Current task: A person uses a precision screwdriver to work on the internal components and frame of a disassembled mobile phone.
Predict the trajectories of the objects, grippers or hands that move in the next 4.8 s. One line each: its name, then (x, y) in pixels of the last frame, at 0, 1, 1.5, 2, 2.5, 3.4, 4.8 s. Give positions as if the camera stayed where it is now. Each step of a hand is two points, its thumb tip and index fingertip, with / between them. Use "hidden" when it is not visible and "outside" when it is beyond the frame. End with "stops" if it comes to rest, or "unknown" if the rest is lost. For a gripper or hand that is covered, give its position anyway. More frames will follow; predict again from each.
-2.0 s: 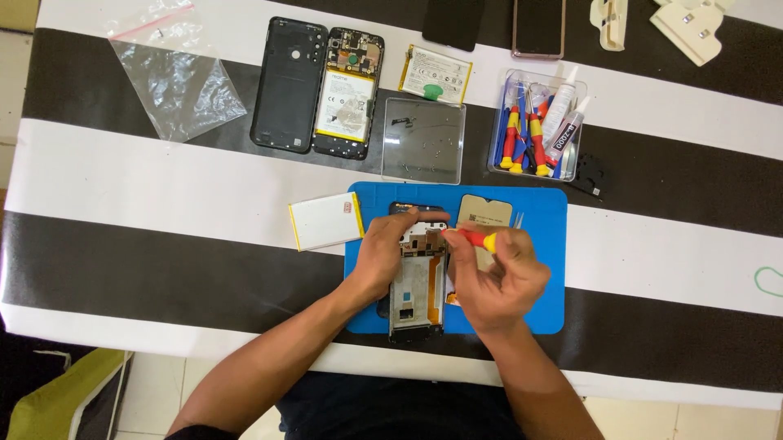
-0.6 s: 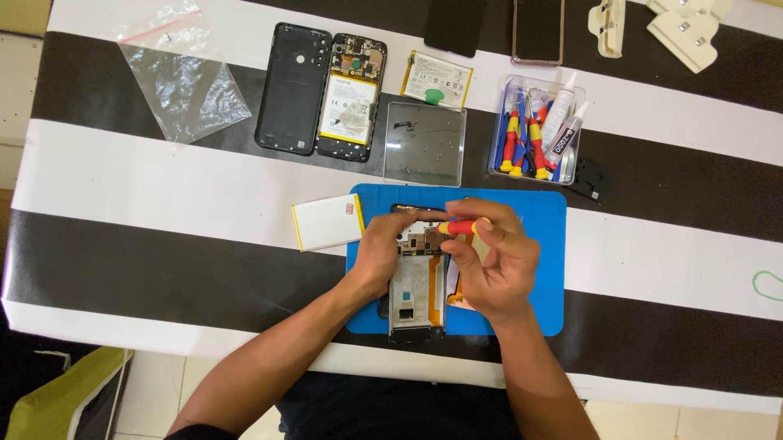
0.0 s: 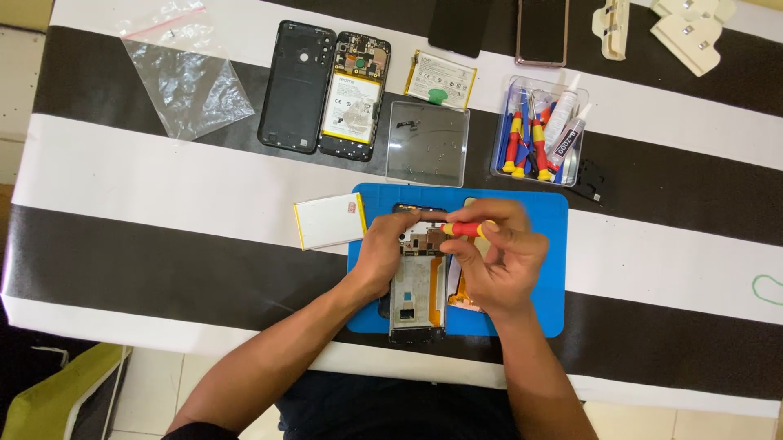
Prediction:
right hand: (450, 238)/(484, 225) (464, 234)/(456, 237) (472, 230)/(473, 224) (466, 234)/(478, 225) (462, 234)/(491, 228) (440, 236)/(473, 210) (444, 232)/(468, 214)

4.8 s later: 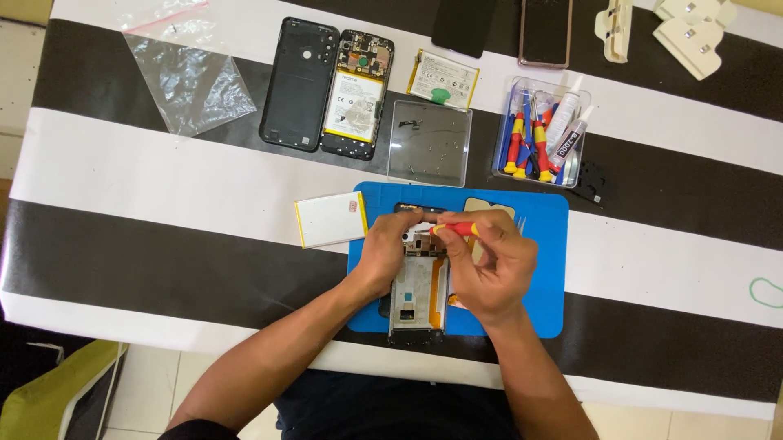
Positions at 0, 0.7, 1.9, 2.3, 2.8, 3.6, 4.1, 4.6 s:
right hand: (447, 232)/(472, 214) (445, 231)/(476, 209) (442, 231)/(488, 211) (441, 235)/(461, 214) (445, 232)/(478, 207) (455, 233)/(484, 220) (439, 237)/(474, 220) (438, 237)/(465, 218)

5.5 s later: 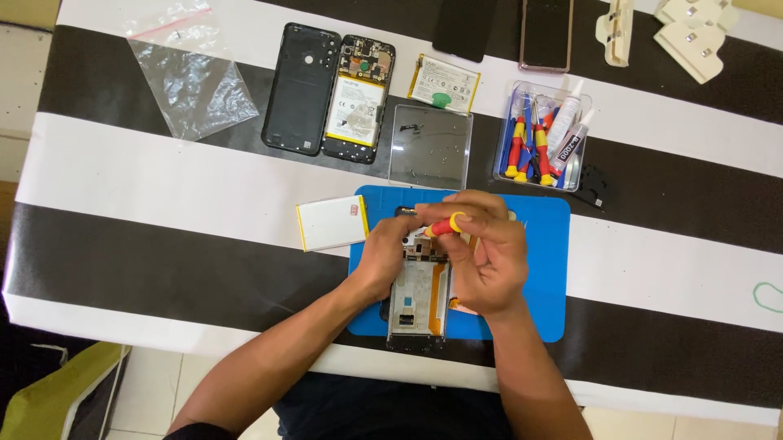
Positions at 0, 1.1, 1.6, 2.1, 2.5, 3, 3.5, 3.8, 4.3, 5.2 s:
red and yellow precision screwdriver: (442, 227) (441, 219) (441, 219) (445, 232) (456, 243) (457, 246) (451, 243) (451, 236) (453, 240) (458, 227)
left hand: (416, 214)/(420, 218) (404, 199)/(436, 218) (406, 199)/(440, 218) (397, 200)/(442, 221) (398, 200)/(448, 219) (400, 203)/(449, 219) (405, 199)/(452, 214) (400, 206)/(439, 214) (403, 205)/(441, 219) (414, 212)/(436, 212)
right hand: (435, 228)/(449, 225) (428, 226)/(450, 210) (430, 226)/(456, 211) (443, 235)/(458, 233) (449, 250)/(471, 250) (442, 253)/(471, 250) (433, 262)/(464, 251) (452, 242)/(466, 235) (448, 244)/(467, 239) (446, 232)/(481, 219)

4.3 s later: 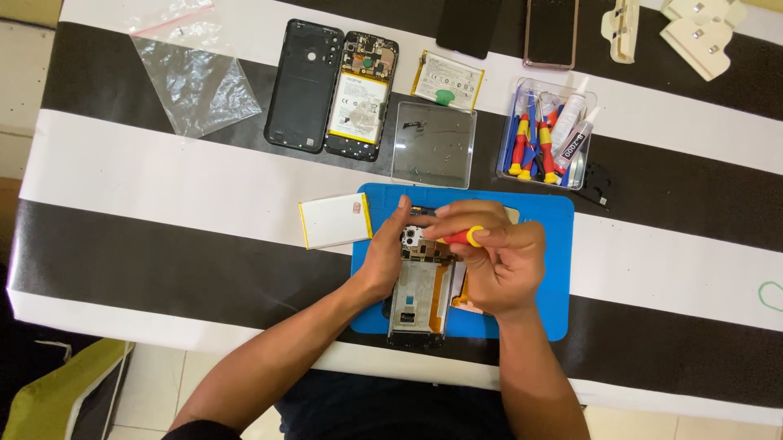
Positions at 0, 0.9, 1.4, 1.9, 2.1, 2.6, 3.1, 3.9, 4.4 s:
red and yellow precision screwdriver: (458, 237) (463, 225) (458, 227) (454, 234) (453, 227) (455, 228) (459, 229) (448, 223) (453, 217)
left hand: (407, 202)/(445, 217) (418, 210)/(440, 210) (410, 216)/(434, 220) (409, 222)/(427, 225) (404, 220)/(421, 222) (410, 215)/(422, 215) (416, 211)/(429, 214) stops
right hand: (453, 242)/(472, 236) (450, 229)/(486, 217) (439, 228)/(465, 217) (453, 232)/(469, 223) (445, 230)/(457, 216) (456, 229)/(472, 223) (457, 231)/(475, 229) (445, 230)/(458, 225) (456, 217)/(475, 212)

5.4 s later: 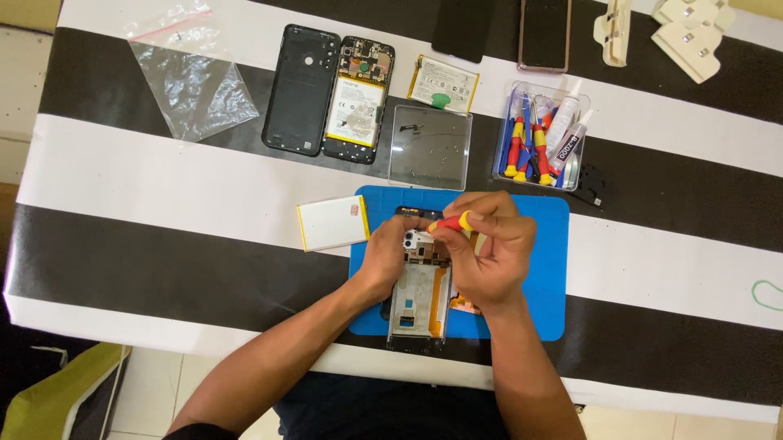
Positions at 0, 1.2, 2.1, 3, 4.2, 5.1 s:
left hand: (411, 217)/(435, 219) (409, 211)/(437, 220) (412, 209)/(444, 216) (399, 211)/(419, 222) (402, 213)/(423, 219) (405, 209)/(430, 215)
right hand: (439, 229)/(470, 221) (450, 224)/(465, 221) (429, 233)/(457, 224) (455, 222)/(460, 219) (448, 236)/(466, 225) (445, 234)/(485, 213)

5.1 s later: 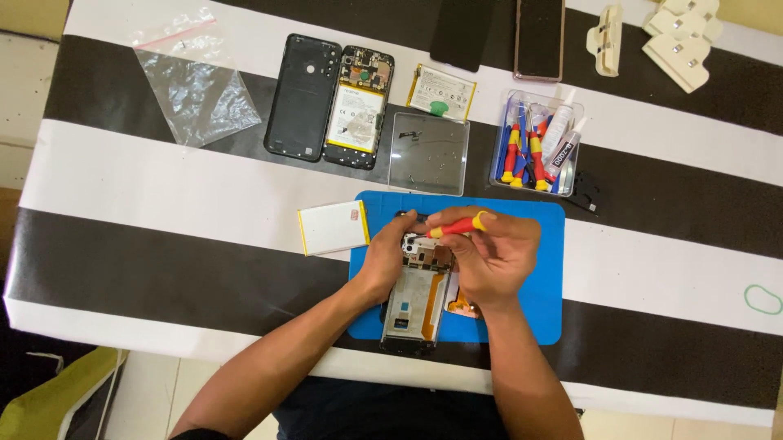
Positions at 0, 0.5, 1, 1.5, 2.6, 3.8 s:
red and yellow precision screwdriver: (456, 227) (447, 229) (452, 223) (443, 238) (445, 229) (435, 229)
right hand: (444, 238)/(483, 217) (434, 236)/(468, 217) (441, 225)/(481, 209) (420, 234)/(450, 217) (442, 226)/(469, 221) (449, 234)/(453, 219)

